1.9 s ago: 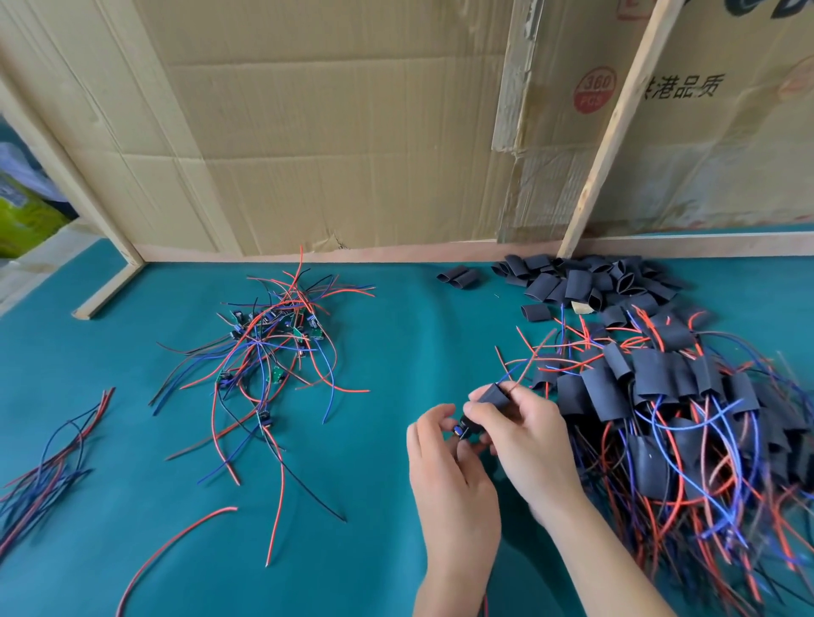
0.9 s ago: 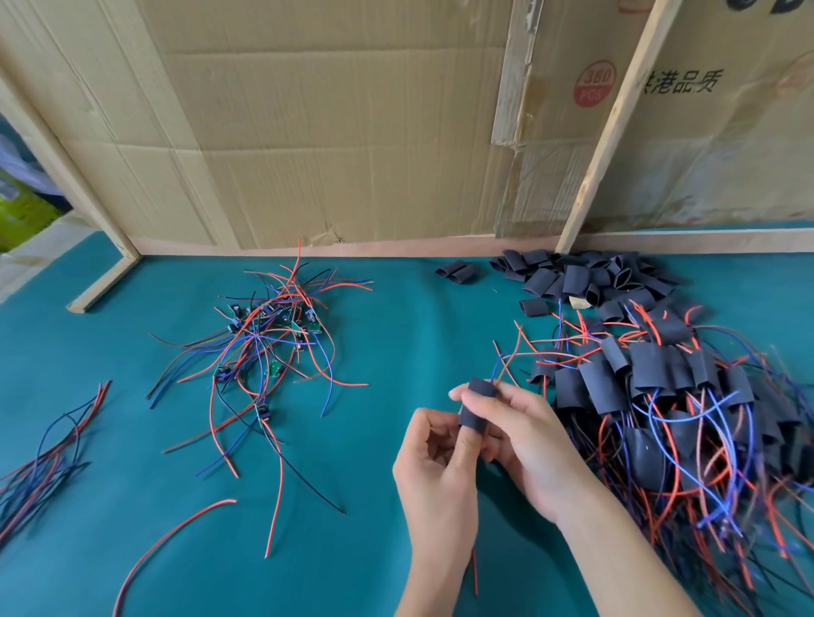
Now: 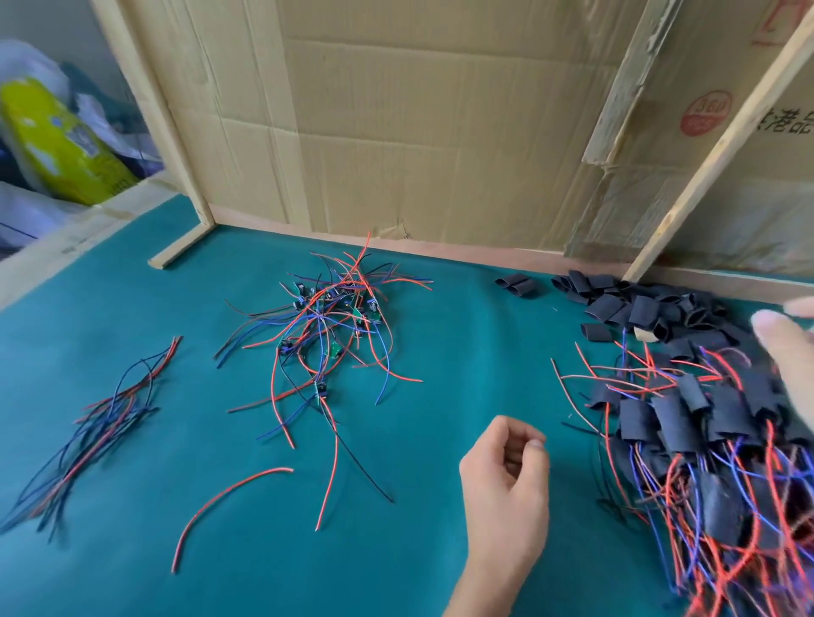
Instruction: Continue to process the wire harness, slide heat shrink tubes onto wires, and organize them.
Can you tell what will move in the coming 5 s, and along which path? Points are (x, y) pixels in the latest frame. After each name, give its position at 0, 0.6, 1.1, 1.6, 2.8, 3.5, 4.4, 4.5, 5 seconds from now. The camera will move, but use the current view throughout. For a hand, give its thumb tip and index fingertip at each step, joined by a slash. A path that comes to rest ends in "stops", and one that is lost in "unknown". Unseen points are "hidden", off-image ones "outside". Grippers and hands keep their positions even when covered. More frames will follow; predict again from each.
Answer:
small circuit board with wires: (322, 389) hidden hidden (497, 427) (498, 441) stops
black heat shrink tube: (596, 332) (596, 332) (596, 332) (596, 332) (555, 307) (551, 312) (547, 320) (544, 329) (558, 344)

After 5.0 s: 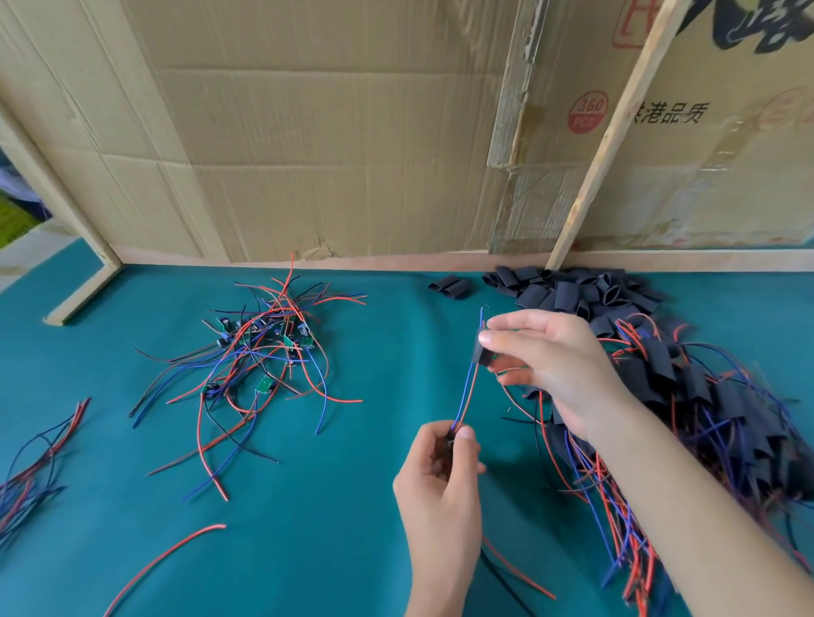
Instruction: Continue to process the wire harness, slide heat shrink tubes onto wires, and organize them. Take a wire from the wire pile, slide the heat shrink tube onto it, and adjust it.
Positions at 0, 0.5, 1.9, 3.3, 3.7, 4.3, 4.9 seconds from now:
small circuit board with wires: (452, 441) (467, 434) (489, 430) hidden hidden hidden hidden
black heat shrink tube: (485, 346) (473, 408) (495, 414) hidden hidden hidden hidden
small circuit board with wires: (266, 383) (266, 383) (266, 383) (266, 383) hidden hidden (468, 451)
left hand: (465, 428)/(474, 438) (469, 437)/(476, 414) (486, 444)/(494, 435) (487, 447)/(501, 454) unknown
right hand: (485, 337)/(487, 329) (475, 400)/(480, 386) (491, 415)/(497, 405) (543, 330)/(533, 308) unknown

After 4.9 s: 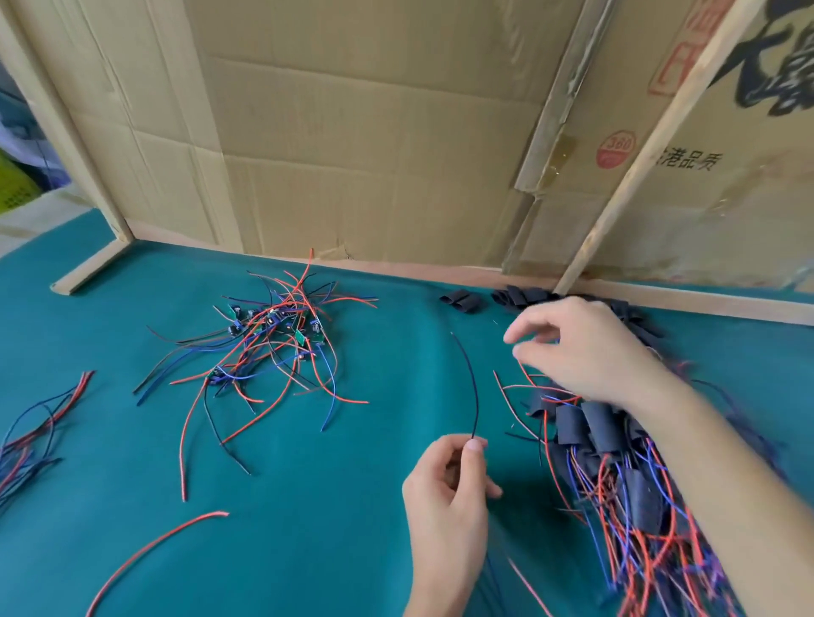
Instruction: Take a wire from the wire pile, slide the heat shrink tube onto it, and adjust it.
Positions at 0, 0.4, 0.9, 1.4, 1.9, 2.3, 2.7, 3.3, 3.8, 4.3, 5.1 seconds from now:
small circuit board with wires: (463, 464) (459, 474) (457, 473) (454, 474) (455, 476) (457, 472) (459, 469) (483, 469) (493, 464) (504, 461) hidden
black heat shrink tube: hidden (540, 322) (538, 308) (477, 452) (500, 301) (476, 343) (492, 412) (500, 434) (512, 436) (515, 451) hidden
left hand: (472, 444)/(490, 456) (472, 447)/(489, 466) (470, 449)/(488, 462) (466, 450)/(496, 447) (468, 451)/(495, 444) (468, 451)/(495, 446) (494, 459)/(485, 440) (485, 484)/(489, 430) (493, 483)/(485, 426) (497, 476)/(508, 440) (496, 474)/(512, 468)
right hand: (521, 354)/(510, 352) (546, 338)/(556, 335) (542, 313)/(539, 304) (471, 457)/(479, 431) (493, 287)/(517, 282) (464, 333)/(484, 310) (485, 402)/(496, 369) (492, 426)/(521, 384) (503, 420)/(531, 394) (499, 432)/(517, 425) (557, 317)/(560, 304)

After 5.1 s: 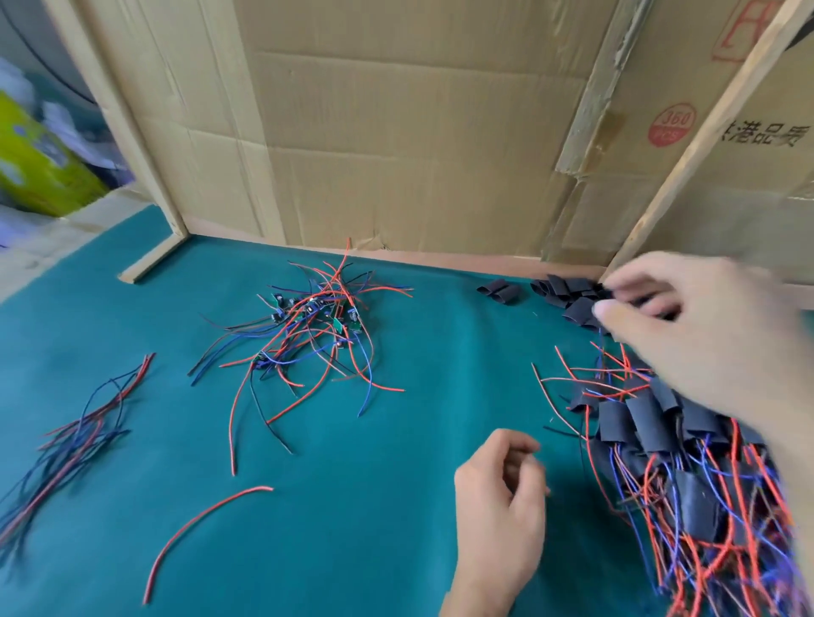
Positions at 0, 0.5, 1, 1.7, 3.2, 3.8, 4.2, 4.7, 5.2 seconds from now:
small circuit board with red, black and blue wires: (342, 340) hidden hidden (456, 382) (467, 460) (462, 456) (471, 462) (483, 470) (483, 467)
black heat shrink tube: hidden hidden hidden hidden (534, 333) (509, 426) (609, 373) (639, 370) (644, 375)
green circuit board with red wires: (338, 327) hidden hidden (426, 425) stops

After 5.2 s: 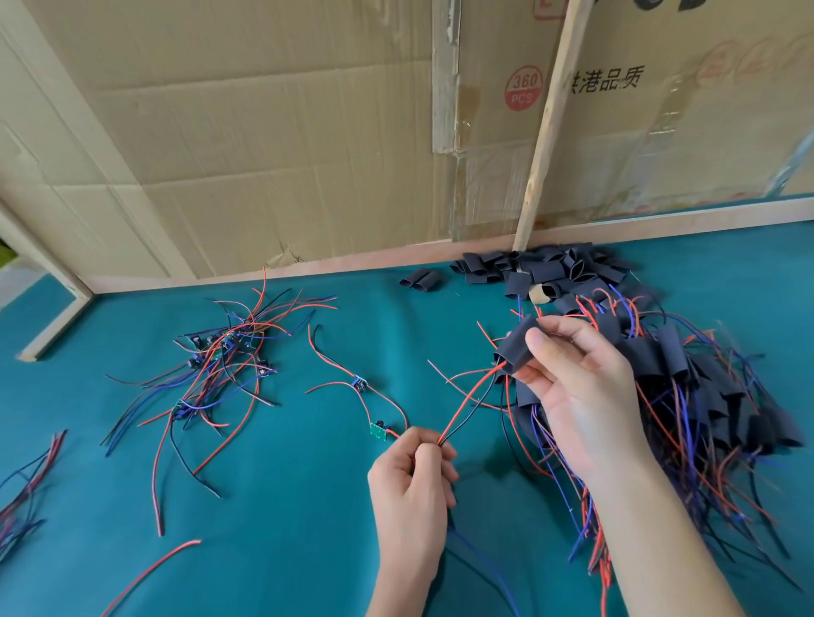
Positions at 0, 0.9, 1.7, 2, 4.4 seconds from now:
small circuit board with red, black and blue wires: (429, 458) (422, 456) (431, 429) (425, 427) (544, 356)
black heat shrink tube: (519, 343) (432, 419) (445, 397) (444, 395) (544, 356)
green circuit board with red wires: (378, 430) (378, 430) (378, 430) (378, 430) (410, 320)
left hand: (432, 457)/(457, 464) (409, 459)/(407, 409) (428, 438)/(427, 434) (421, 436)/(422, 433) (441, 467)/(460, 465)
right hand: (533, 340)/(532, 330) (429, 410)/(433, 399) (445, 390)/(447, 378) (446, 389)/(446, 375) (411, 343)/(407, 353)

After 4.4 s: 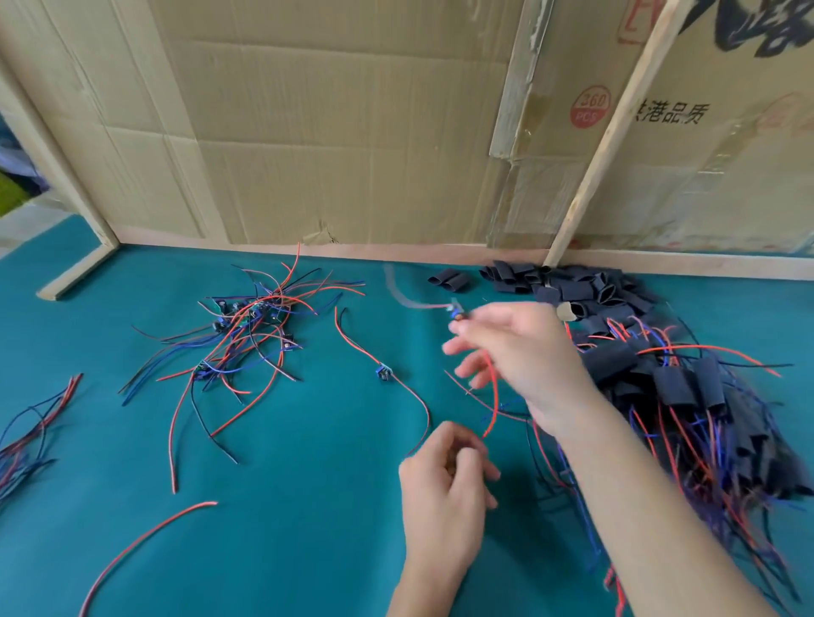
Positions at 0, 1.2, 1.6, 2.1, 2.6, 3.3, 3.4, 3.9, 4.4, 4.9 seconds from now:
green circuit board with red wires: (457, 312) (450, 453) (444, 454) (423, 449) (427, 447) (439, 440) (436, 441) (454, 450) stops
black heat shrink tube: hidden hidden hidden (532, 247) (441, 394) (472, 398) (487, 395) (533, 361) (494, 370) (523, 364)
left hand: (475, 460)/(495, 460) (430, 441)/(467, 422) (463, 425)/(461, 417) (418, 432)/(430, 399) (424, 424)/(432, 394) (426, 419)/(443, 400) (420, 421)/(438, 401) (427, 425)/(441, 401) (440, 431)/(454, 415) (435, 431)/(449, 416)
right hand: (461, 333)/(456, 343) (524, 323)/(539, 319) (551, 282)/(553, 278) (548, 249)/(547, 246) (447, 407)/(451, 398) (464, 422)/(505, 425) (492, 403)/(519, 406) (537, 359)/(532, 358) (503, 364)/(503, 365) (529, 361)/(550, 350)

